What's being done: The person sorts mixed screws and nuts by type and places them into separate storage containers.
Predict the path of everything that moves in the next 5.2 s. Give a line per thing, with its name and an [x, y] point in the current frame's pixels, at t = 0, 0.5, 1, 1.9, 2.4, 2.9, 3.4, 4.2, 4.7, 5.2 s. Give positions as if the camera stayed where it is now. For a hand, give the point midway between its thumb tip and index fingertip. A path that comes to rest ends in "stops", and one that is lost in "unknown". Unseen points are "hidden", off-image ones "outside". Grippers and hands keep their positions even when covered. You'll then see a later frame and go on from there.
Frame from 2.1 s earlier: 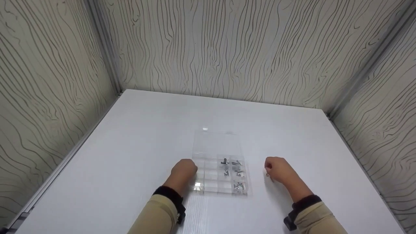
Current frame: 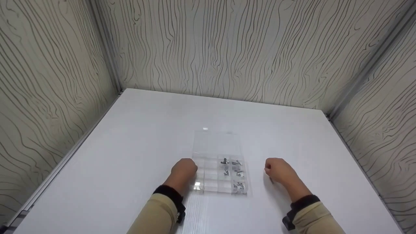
right hand: [271, 176] [278, 186] [265, 178] [236, 181] [268, 173] unknown

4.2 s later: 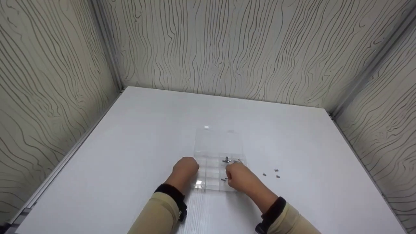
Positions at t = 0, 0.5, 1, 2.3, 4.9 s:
short silver screw: [278, 176] [278, 176] [278, 176] [278, 176] [229, 172]
right hand: [236, 184] [247, 177] [270, 180] [235, 176] [236, 175]

